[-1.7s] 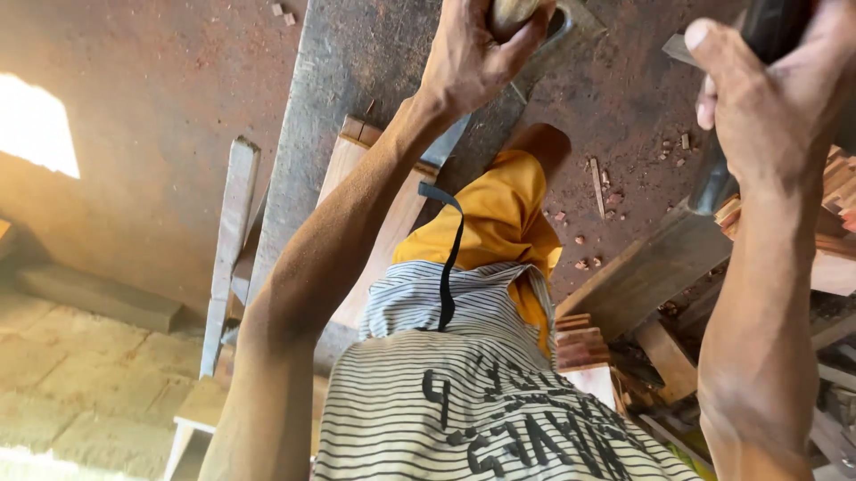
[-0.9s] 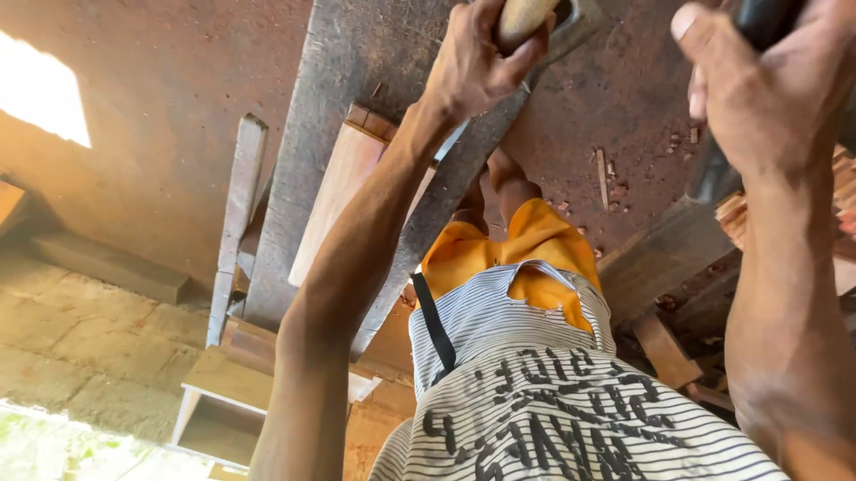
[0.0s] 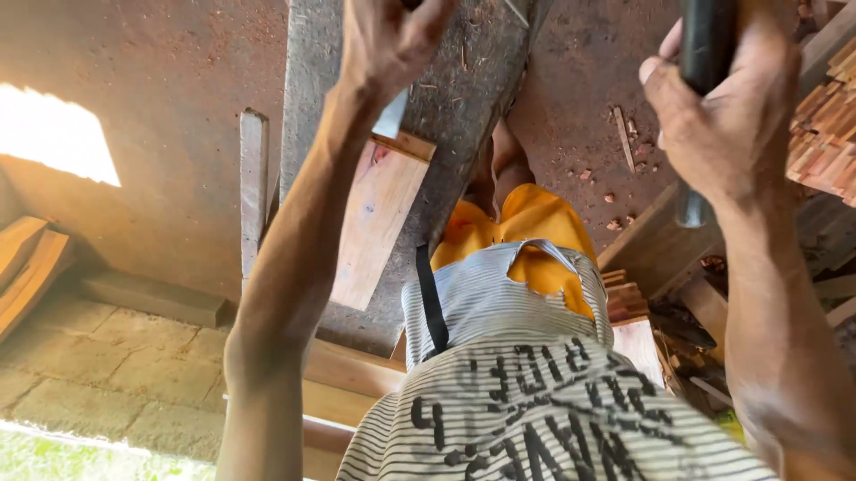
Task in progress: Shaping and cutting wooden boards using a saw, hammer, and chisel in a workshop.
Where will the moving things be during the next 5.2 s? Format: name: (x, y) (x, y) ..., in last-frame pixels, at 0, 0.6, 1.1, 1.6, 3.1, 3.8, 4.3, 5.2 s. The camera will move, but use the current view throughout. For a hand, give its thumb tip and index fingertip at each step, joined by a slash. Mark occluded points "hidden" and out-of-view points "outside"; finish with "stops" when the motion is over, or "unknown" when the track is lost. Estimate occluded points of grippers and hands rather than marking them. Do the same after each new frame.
wide chisel with wooden handle: (401, 60) (448, 78) (267, 142) (322, 206) (349, 206) (363, 209) (268, 246) (350, 238)
metal claw hammer: (705, 67) (682, 70) (540, 88) (436, 176) (426, 212) (447, 200) (445, 90) (413, 223)
left hand: outside/(431, 22) outside/(500, 14) (304, 120)/(297, 118) (351, 175)/(345, 190) (379, 170)/(378, 166) (396, 196)/(399, 176) (273, 219)/(278, 235) (383, 231)/(377, 226)
right hand: (661, 51)/(677, 63) (681, 5)/(674, 31) (499, 127)/(522, 119) (415, 221)/(417, 199) (443, 218)/(425, 203) (448, 219)/(436, 186) (428, 105)/(434, 77) (416, 241)/(393, 219)

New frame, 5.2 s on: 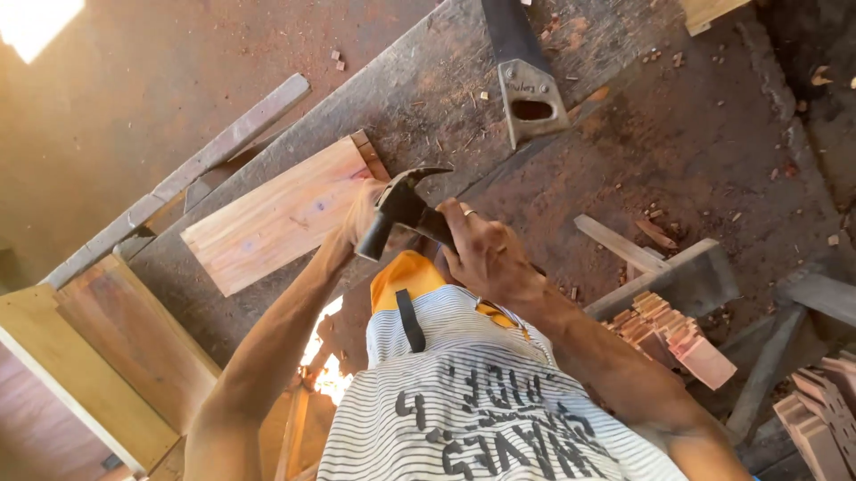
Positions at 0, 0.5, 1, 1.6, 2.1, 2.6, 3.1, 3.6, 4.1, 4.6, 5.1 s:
wide chisel with wooden handle: (381, 207) (340, 141) (422, 186) (420, 259) (417, 274) (406, 263) (395, 245) (383, 212) (423, 160) (421, 140) (413, 130)
metal claw hammer: (439, 227) (488, 135) stops
hand saw with wooden handle: (515, 47) (515, 47) (515, 47) (515, 47) (515, 47) (515, 47) (515, 47) (515, 47) (515, 47) (515, 47) (521, 0)
short notched wooden board: (285, 214) (285, 214) (285, 214) (285, 239) (287, 238) (284, 237) (286, 235) (285, 236) (286, 228) (287, 217) (297, 178)
left hand: (417, 218)/(408, 211) (392, 179)/(384, 159) (426, 300)/(439, 263) (364, 255)/(339, 173) (367, 252)/(341, 172) (367, 251)/(340, 171) (363, 251)/(341, 170) (366, 252)/(343, 171) (368, 245)/(339, 171) (345, 226)/(331, 148) (375, 178)/(336, 107)
right hand: (447, 240)/(448, 211) (478, 143)/(491, 114) (419, 250)/(420, 218) (451, 306)/(456, 267) (446, 319)/(451, 284) (433, 307)/(439, 273) (419, 286)/(424, 253) (406, 250)/(414, 216) (437, 215)/(452, 206) (448, 189)/(460, 167) (516, 129)/(527, 98)

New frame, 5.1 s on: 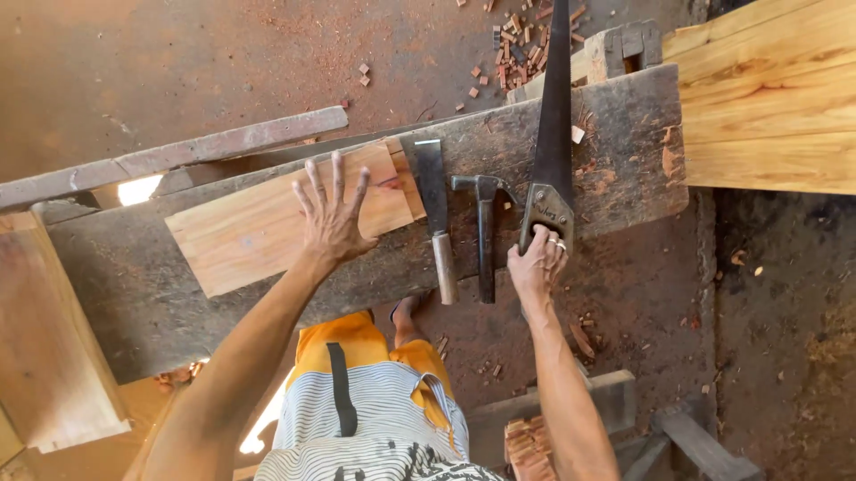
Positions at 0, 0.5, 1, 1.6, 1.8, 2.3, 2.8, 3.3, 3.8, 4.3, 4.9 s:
wide chisel with wooden handle: (437, 220) (437, 220) (437, 220) (437, 220) (437, 220) (432, 216) (486, 188) (555, 195) stops
hand saw with wooden handle: (552, 140) (545, 197) (438, 242) (438, 263) (417, 208) (410, 195) (541, 233) (605, 222) (513, 182) (529, 200) (490, 240)
short notched wooden board: (294, 216) (290, 210) (296, 219) (297, 216) (299, 216) (299, 225) (299, 225) (299, 225) (299, 225) (321, 220) (335, 213)
left hand: (375, 245)/(366, 167) (356, 214)/(363, 156) (371, 238)/(369, 168) (365, 234)/(373, 169) (367, 230)/(374, 172) (442, 277)/(423, 255) (507, 240)/(481, 219) (558, 255)/(558, 210) (486, 245)/(472, 201) (416, 241)/(398, 163) (406, 149)/(400, 153)
right hand: (517, 247)/(538, 227) (560, 303)/(584, 274) (481, 337)/(485, 303) (479, 357)/(482, 319) (442, 288)/(448, 256) (452, 287)/(457, 258) (559, 344)/(578, 306) (595, 346)/(611, 315) (517, 305)/(538, 270) (553, 336)/(561, 286) (526, 333)/(531, 303)

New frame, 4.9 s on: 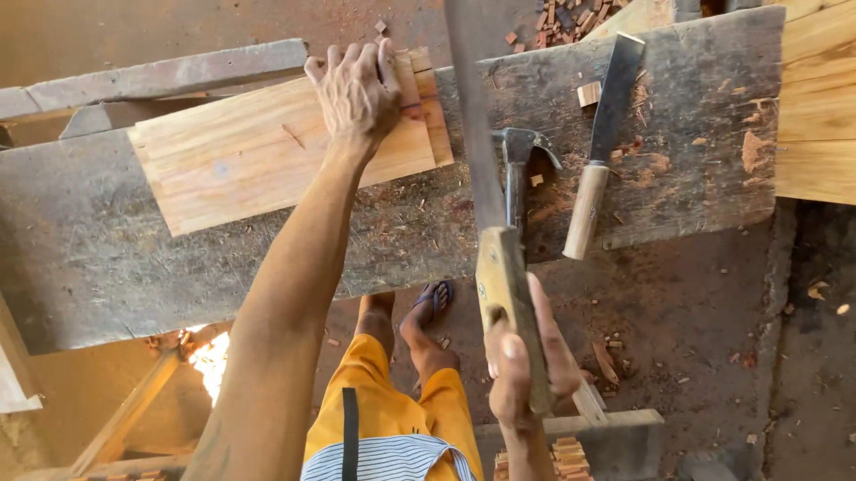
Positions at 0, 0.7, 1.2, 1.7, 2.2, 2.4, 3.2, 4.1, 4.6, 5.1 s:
hand saw with wooden handle: (487, 187) (441, 198) (421, 114) (432, 165) (446, 212) (418, 81) (453, 262) (436, 115) (430, 79) (429, 77)
short notched wooden board: (292, 142) (286, 151) (287, 155) (290, 156) (296, 150) (298, 152) (310, 150) stops
left hand: (385, 47)/(381, 59) (388, 46)/(379, 70) (388, 53)/(379, 78) (385, 54)/(377, 69) (389, 55)/(380, 75) (393, 56)/(384, 74) (399, 61)/(390, 74) (404, 64)/(397, 70) (404, 65)/(395, 80) (404, 69)/(393, 91)
right hand: (519, 335)/(534, 288) (479, 330)/(486, 294) (438, 213)/(450, 170) (457, 284)/(466, 240) (485, 340)/(484, 304) (434, 184)/(449, 148) (482, 416)/(492, 385) (441, 191)/(453, 157) (437, 168)/(453, 136) (436, 172)/(443, 141)

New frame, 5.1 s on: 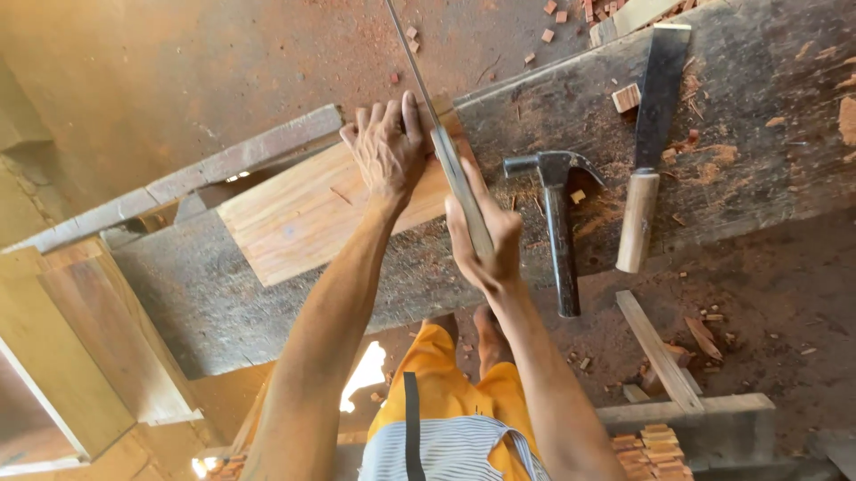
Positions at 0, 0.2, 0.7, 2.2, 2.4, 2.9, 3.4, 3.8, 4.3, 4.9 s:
metal claw hammer: (559, 222) (559, 222) (559, 222) (559, 222) (559, 222) (559, 222) (559, 222) (559, 222) (559, 222) (624, 218)
hand saw with wooden handle: (433, 118) (484, 254) (457, 192) (612, 303) (609, 306) (602, 300) (621, 321) (585, 294) (644, 323) (753, 426)
short notched wooden board: (348, 191) (353, 190) (353, 195) (392, 294) (396, 293) (392, 281) (248, 220) (364, 182) (430, 164) (430, 165)
left hand: (411, 99)/(406, 119) (411, 96)/(406, 117) (408, 100)/(405, 108) (457, 310)/(462, 260) (463, 318)/(463, 265) (487, 293)/(491, 269) (63, 124)/(82, 154) (197, 196)/(221, 213) (335, 198)/(281, 192) (646, 244)/(631, 241)
right hand: (457, 216)/(461, 178) (510, 375)/(526, 334) (481, 308)/(494, 264) outside/(626, 448) outside/(588, 469) outside/(599, 466) outside/(654, 445) (625, 478)/(630, 419) outside/(644, 444) outside

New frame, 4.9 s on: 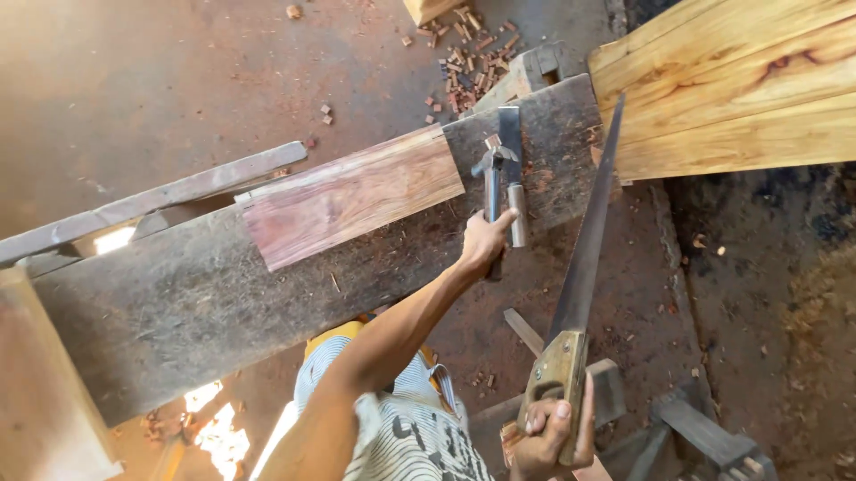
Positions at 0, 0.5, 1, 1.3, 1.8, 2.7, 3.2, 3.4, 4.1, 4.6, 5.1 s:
metal claw hammer: (492, 200) (152, 356) (158, 350) stops
hand saw with wooden handle: (579, 281) (547, 249) (500, 253) (467, 231) (323, 193) (339, 246) (345, 253) (350, 273) (320, 212) (332, 232) (347, 252)
short notched wooden board: (352, 196) (352, 196) (366, 199) (408, 174) (430, 173) (435, 175) (435, 173) (439, 178) stops
left hand: (508, 212)/(499, 218) (189, 352)/(174, 374) (241, 191)/(226, 194) (290, 169)/(278, 169) (297, 159)/(307, 169) (303, 158)/(306, 166) (303, 158)/(308, 166) (306, 162)/(307, 170) stops
right hand: (568, 406)/(576, 375) (558, 363)/(570, 346) (512, 370)/(531, 335) (476, 354)/(489, 324) (362, 280)/(371, 254) (371, 333)/(381, 302) (384, 363)/(395, 328) (377, 362)/(390, 326) (346, 283)/(354, 256) (356, 309)/(364, 282) (371, 337)/(377, 308)

